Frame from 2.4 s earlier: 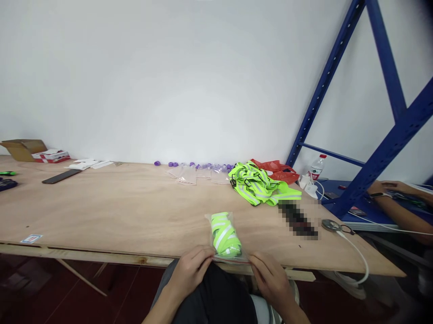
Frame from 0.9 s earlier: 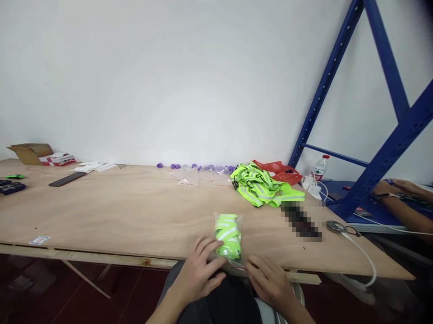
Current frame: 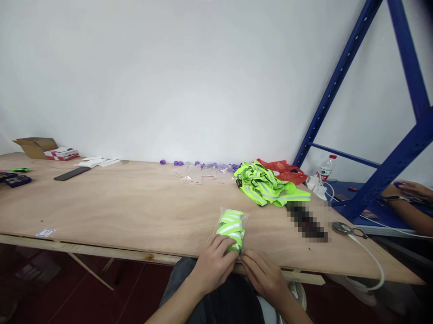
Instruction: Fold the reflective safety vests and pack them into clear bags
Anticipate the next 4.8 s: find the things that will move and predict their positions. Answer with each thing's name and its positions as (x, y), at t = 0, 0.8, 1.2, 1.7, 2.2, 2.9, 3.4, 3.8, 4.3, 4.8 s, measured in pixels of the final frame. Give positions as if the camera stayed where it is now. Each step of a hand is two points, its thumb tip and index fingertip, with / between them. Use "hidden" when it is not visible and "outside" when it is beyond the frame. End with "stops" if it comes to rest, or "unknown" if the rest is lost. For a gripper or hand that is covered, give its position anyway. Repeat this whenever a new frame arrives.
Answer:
folded reflective vest in clear bag: (231, 233) (235, 221) (235, 220) (236, 221) stops
left hand: (233, 257)/(238, 255) (238, 240)/(240, 237) (238, 240)/(237, 243) (239, 241)/(240, 240) (238, 238)/(241, 236) (234, 234)/(238, 235) (235, 238)/(236, 237) (230, 237)/(233, 237) (231, 241)/(234, 240) (229, 237)/(232, 239)
right hand: (247, 260)/(239, 259) (246, 243)/(239, 242) (246, 242)/(239, 241) (248, 242)/(241, 244) (252, 240)/(246, 241) (252, 238)/(248, 238) (251, 239)/(247, 240) stops

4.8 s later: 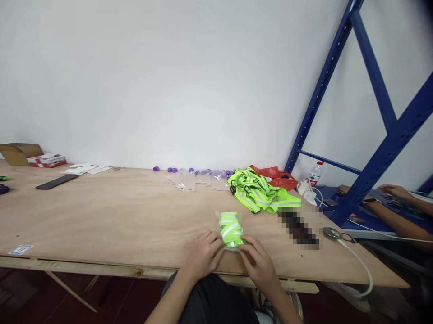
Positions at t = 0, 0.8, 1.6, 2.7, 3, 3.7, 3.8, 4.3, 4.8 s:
folded reflective vest in clear bag: (231, 230) (230, 230) (230, 230) (229, 230) (228, 232) (166, 206) (160, 203) (146, 190) (154, 181)
left hand: (222, 247)/(225, 249) (229, 250)/(229, 251) (229, 251)/(229, 251) (231, 254)/(231, 254) (220, 247)/(219, 252) (155, 218)/(156, 218) (150, 215)/(152, 214) (141, 201)/(141, 198) (154, 189)/(148, 188)
right hand: (244, 249)/(239, 251) (241, 249)/(236, 250) (240, 251)/(234, 251) (240, 251)/(234, 253) (236, 253)/(235, 235) (236, 254)/(233, 239) (236, 254)/(232, 242) stops

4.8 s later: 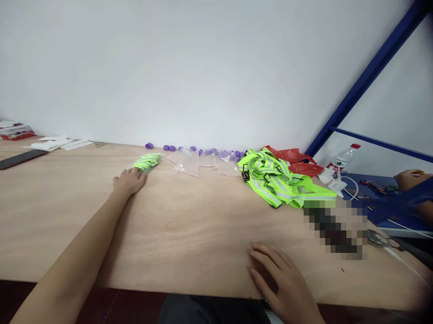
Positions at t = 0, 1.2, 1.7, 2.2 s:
folded reflective vest in clear bag: (146, 163) (151, 155) stops
left hand: (147, 172)/(139, 171) (143, 189)/(141, 181) (157, 215)/(154, 200) (188, 222)/(184, 205)
right hand: (254, 269)/(250, 254) (251, 236)/(255, 215) (260, 215)/(254, 207) (272, 207)/(268, 200)

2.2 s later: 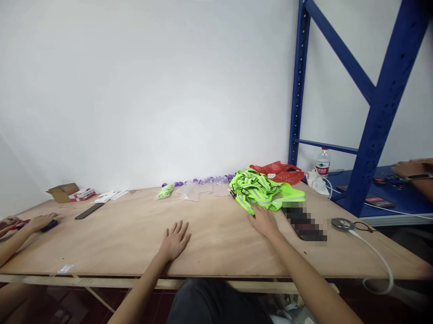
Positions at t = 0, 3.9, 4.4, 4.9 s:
left hand: (189, 233)/(187, 223) (195, 226)/(201, 222) (181, 219)/(190, 216) (190, 228)/(194, 225)
right hand: (252, 213)/(251, 209) (245, 200)/(240, 195) (209, 240)/(211, 229) (233, 230)/(227, 217)

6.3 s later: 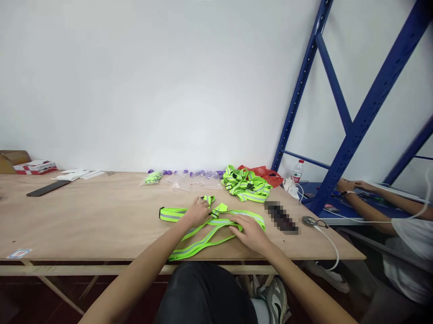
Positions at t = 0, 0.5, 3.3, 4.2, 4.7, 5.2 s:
neon green reflective strap vest: (211, 225) (209, 220) (208, 206) (211, 229) (210, 233) (210, 233)
left hand: (211, 217)/(213, 215) (209, 164)/(212, 167) (166, 144)/(159, 155) (204, 230)/(206, 231) (192, 219)/(193, 215) (192, 201)/(191, 201)
right hand: (231, 225)/(227, 220) (230, 213)/(227, 205) unknown

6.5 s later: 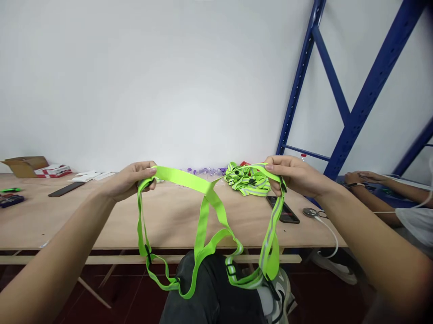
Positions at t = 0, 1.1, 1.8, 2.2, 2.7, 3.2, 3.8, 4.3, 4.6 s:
neon green reflective strap vest: (210, 221) (213, 189) (207, 186) (210, 184) (212, 189) (215, 191) (220, 192) (217, 194) (213, 197)
left hand: (160, 170)/(154, 178) (199, 128)/(200, 122) (176, 135)/(174, 136) (180, 137)/(179, 140) (195, 148)/(195, 133) (201, 187)/(207, 169) (183, 162)/(180, 170) (179, 167)/(178, 167) (175, 166)/(171, 167)
right hand: (263, 167)/(269, 176) (239, 132)/(232, 124) (240, 136)/(235, 127) (241, 141)/(237, 128) (231, 154)/(227, 132) (234, 154)/(238, 134) (250, 155)/(248, 142) (259, 154)/(255, 140) (256, 158)/(251, 144)

